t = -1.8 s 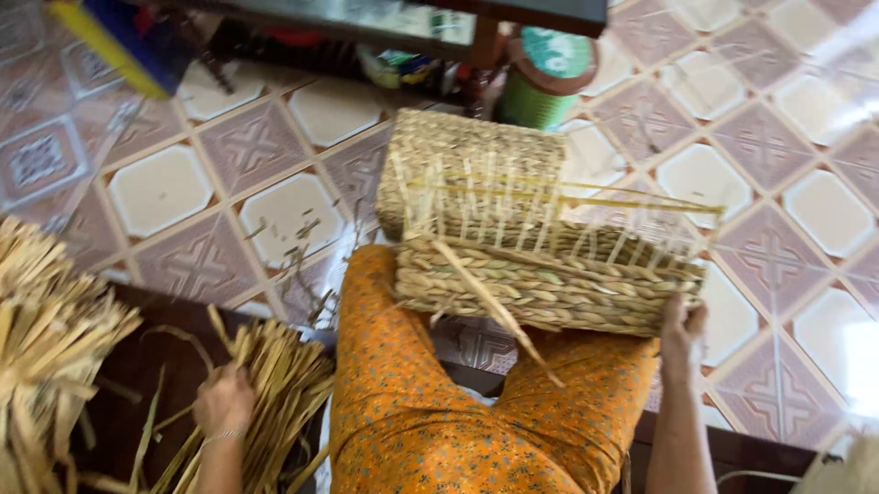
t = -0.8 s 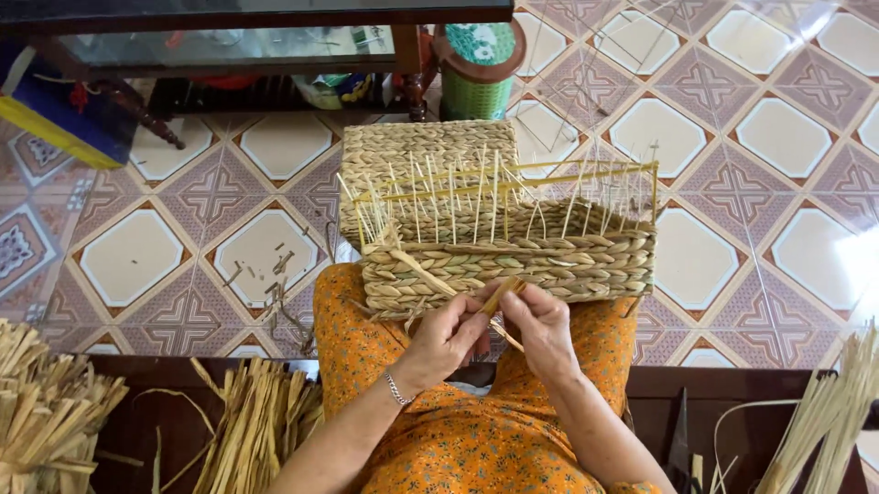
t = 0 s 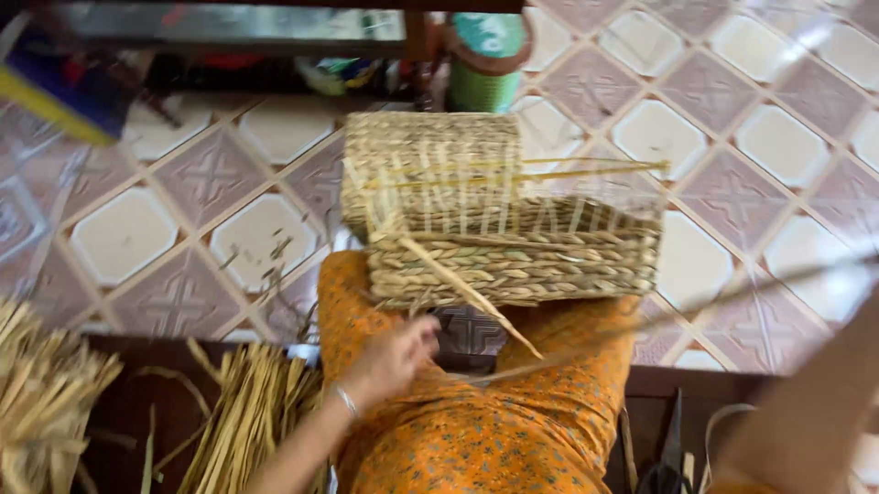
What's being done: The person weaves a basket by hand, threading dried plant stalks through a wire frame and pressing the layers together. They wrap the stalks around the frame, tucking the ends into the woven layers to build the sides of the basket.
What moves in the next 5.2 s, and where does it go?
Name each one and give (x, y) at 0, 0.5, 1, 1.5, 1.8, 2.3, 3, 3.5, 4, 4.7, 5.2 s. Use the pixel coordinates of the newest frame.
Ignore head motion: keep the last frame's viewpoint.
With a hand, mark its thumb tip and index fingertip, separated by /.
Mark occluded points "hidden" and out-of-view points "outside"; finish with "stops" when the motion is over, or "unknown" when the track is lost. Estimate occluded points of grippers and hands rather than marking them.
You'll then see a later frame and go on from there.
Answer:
dried plant stalk: (576, 282) (622, 274) (575, 279) (570, 289) (572, 284) (514, 234) (549, 300) (581, 267) (573, 239) (567, 278) (553, 257)
left hand: (434, 344)/(435, 330) (413, 243)/(408, 240) (402, 258)/(402, 255) (403, 229)/(407, 213) (418, 244)/(430, 243) (427, 242)/(427, 243) (425, 232)/(422, 211) (439, 245)/(444, 243) (440, 240)/(440, 242) (438, 224)/(431, 202) (450, 245)/(461, 236)

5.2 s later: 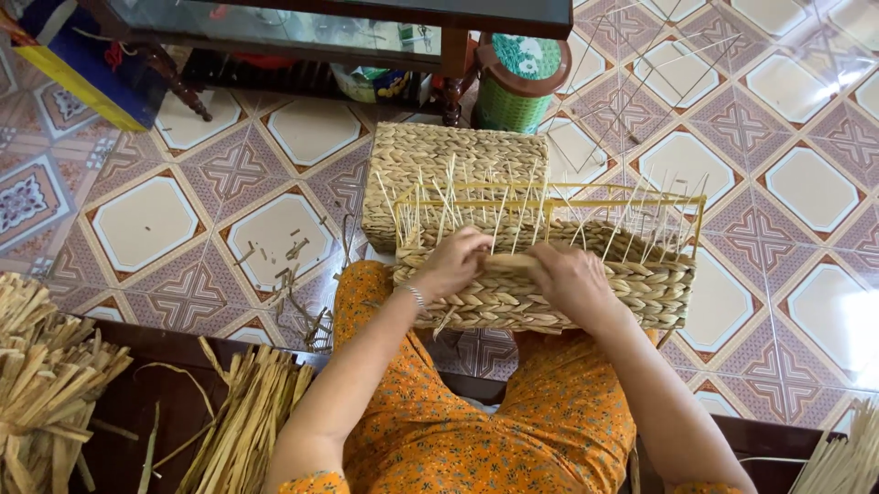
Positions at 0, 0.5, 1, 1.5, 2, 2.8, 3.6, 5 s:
unfinished woven basket on wire frame: (547, 262) (546, 265) (546, 266) (534, 261) (536, 254) (511, 252) stops
dried plant stalk: (584, 281) (567, 256) (580, 305) (573, 313) (573, 313) (537, 291) (541, 306) (578, 275)
left hand: (483, 259)/(495, 251) (500, 264)/(489, 260) (483, 252)/(477, 247) (456, 251)/(444, 225) (409, 255)/(400, 246) (425, 249)/(416, 232) (458, 239)/(447, 223) (453, 256)/(460, 255)
right hand: (526, 266)/(528, 257) (523, 254)/(530, 261) (509, 257)/(535, 262) (661, 272)/(682, 265) (656, 292)/(671, 278) (563, 291)/(574, 276) (511, 291)/(515, 286) (487, 254)/(512, 255)

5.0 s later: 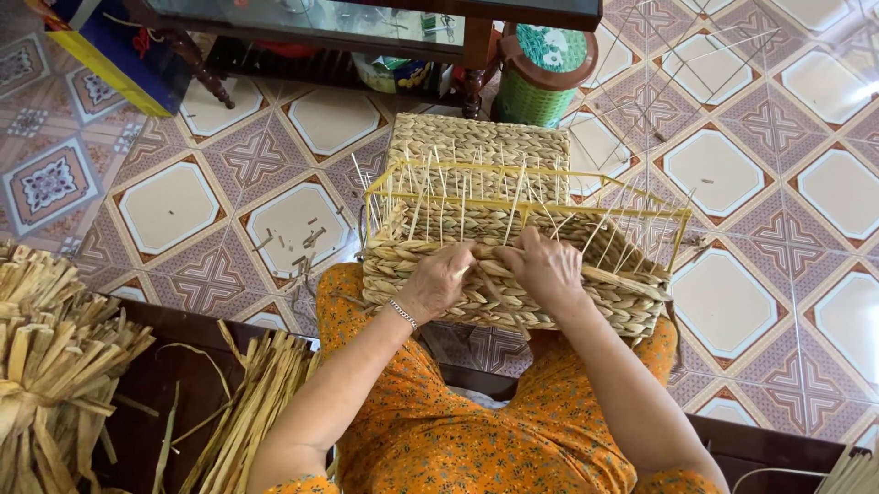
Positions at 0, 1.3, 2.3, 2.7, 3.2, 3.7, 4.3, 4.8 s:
dried plant stalk: (591, 274) (582, 283) (567, 301) (579, 296) (679, 201) (534, 164) (628, 169) (464, 310)
left hand: (463, 252)/(470, 251) (501, 282)/(492, 270) (502, 239)/(496, 237) (505, 235)/(506, 227) (506, 253)/(505, 249) (493, 263)/(497, 242) (515, 252)/(506, 266) (506, 248)/(505, 246)
right hand: (497, 251)/(523, 252) (528, 244)/(532, 247) (520, 261)/(532, 268) (544, 301)/(556, 292) (549, 242)/(547, 241) (521, 245)/(517, 229) (532, 230)/(529, 214) (558, 238)/(557, 223)

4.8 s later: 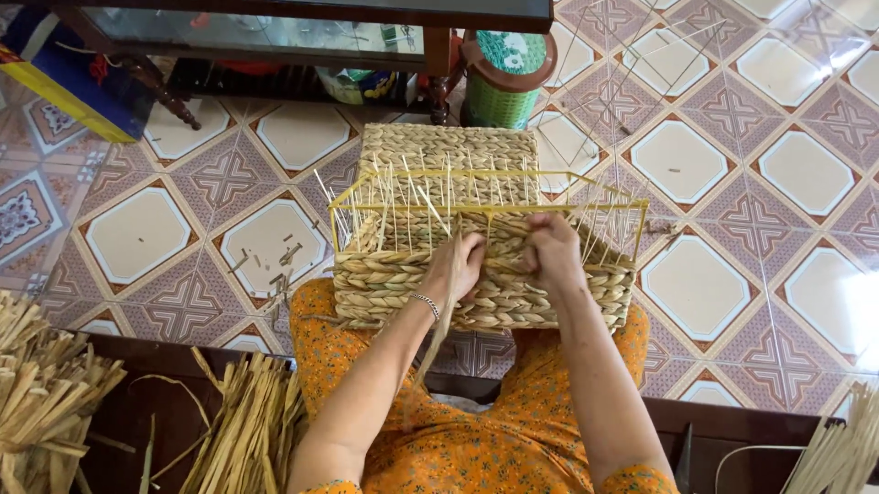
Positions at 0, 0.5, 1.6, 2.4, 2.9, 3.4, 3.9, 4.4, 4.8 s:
dried plant stalk: (446, 316) (526, 265) (550, 276) (599, 306) (603, 307) (598, 308) (578, 356) (558, 325) (574, 340)
left hand: (483, 251)/(482, 249) (497, 241)/(478, 263) (491, 246)/(477, 262) (497, 245)/(475, 265) (519, 240)/(501, 245) (491, 262)/(508, 253) (515, 280)/(500, 272) (500, 254)/(495, 253) (486, 244)/(482, 218)
right hand: (533, 238)/(531, 224) (554, 247)/(535, 243) (532, 281)/(548, 270) (675, 330)/(654, 328) (542, 290)/(541, 286) (525, 270)/(523, 267) (528, 264)/(534, 269) (521, 259)/(538, 270) (592, 279)/(602, 281)

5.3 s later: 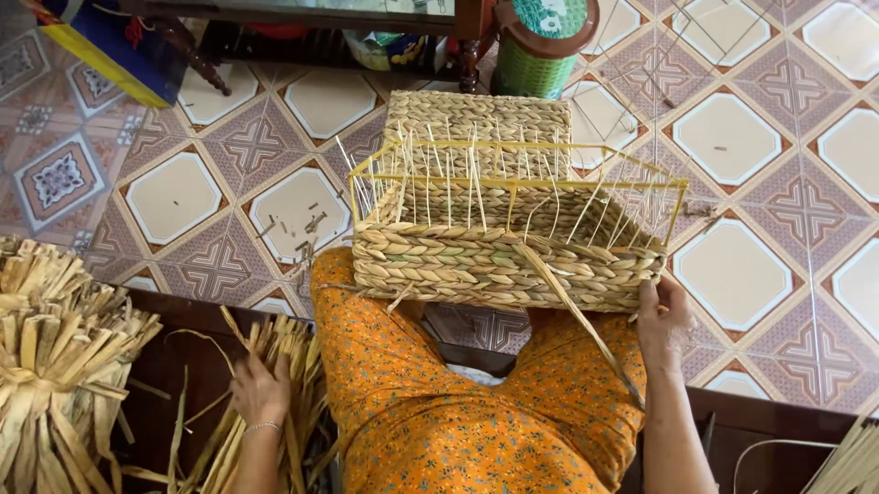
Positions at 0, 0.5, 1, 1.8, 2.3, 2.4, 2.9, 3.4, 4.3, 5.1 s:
unfinished woven basket on wire frame: (511, 233) (512, 232) (510, 230) (508, 231) (509, 233) (507, 232) (499, 229) (499, 233) (501, 230) (487, 227)
dried plant stalk: (584, 322) (584, 322) (584, 322) (614, 345) (618, 346) (618, 345) (603, 334) (656, 287) (612, 304) (631, 285)
dried plant stalk: hidden hidden (530, 301) (588, 294) (623, 290) (623, 289) (618, 287) (632, 277) (641, 258) (650, 296)
left hand: (283, 361)/(256, 349) (260, 360)/(257, 361) (514, 319)/(522, 310) (522, 253)/(521, 233) (513, 247)/(507, 258) (509, 251)/(503, 264) (522, 224)/(522, 211) (523, 250)/(544, 243) (531, 247)/(532, 245) (542, 231)/(544, 235)
right hand: (647, 284)/(658, 281) (644, 287)/(656, 282) (526, 315)/(516, 295) unknown

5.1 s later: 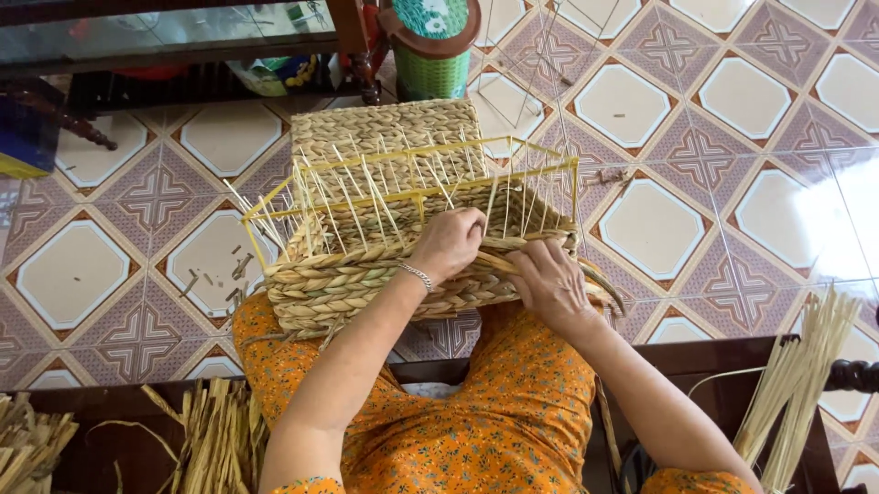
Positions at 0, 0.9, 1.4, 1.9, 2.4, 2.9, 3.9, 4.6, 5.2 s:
dried plant stalk: (563, 268) (562, 298) (561, 308) (585, 270) (690, 247) (660, 246) (654, 272) (626, 285) (655, 299)
dried plant stalk: (584, 274) (594, 236) (568, 270) (572, 256) (569, 265) (575, 268) (669, 213) (632, 233) (642, 285)
left hand: (474, 230)/(477, 234) (495, 252)/(490, 244) (494, 229)/(483, 221) (496, 233)/(503, 233) (525, 256)/(503, 257) (493, 239)/(498, 238) (520, 254)/(534, 236) (505, 241)/(510, 238) (521, 224)/(526, 208)
right hand: (508, 279)/(516, 253) (504, 249)/(516, 246) (515, 253)/(526, 259) (544, 268)/(549, 260) (545, 228)/(556, 236) (521, 234)/(542, 231) (558, 227)/(561, 224) (528, 233)/(550, 230) (556, 267)/(563, 250)

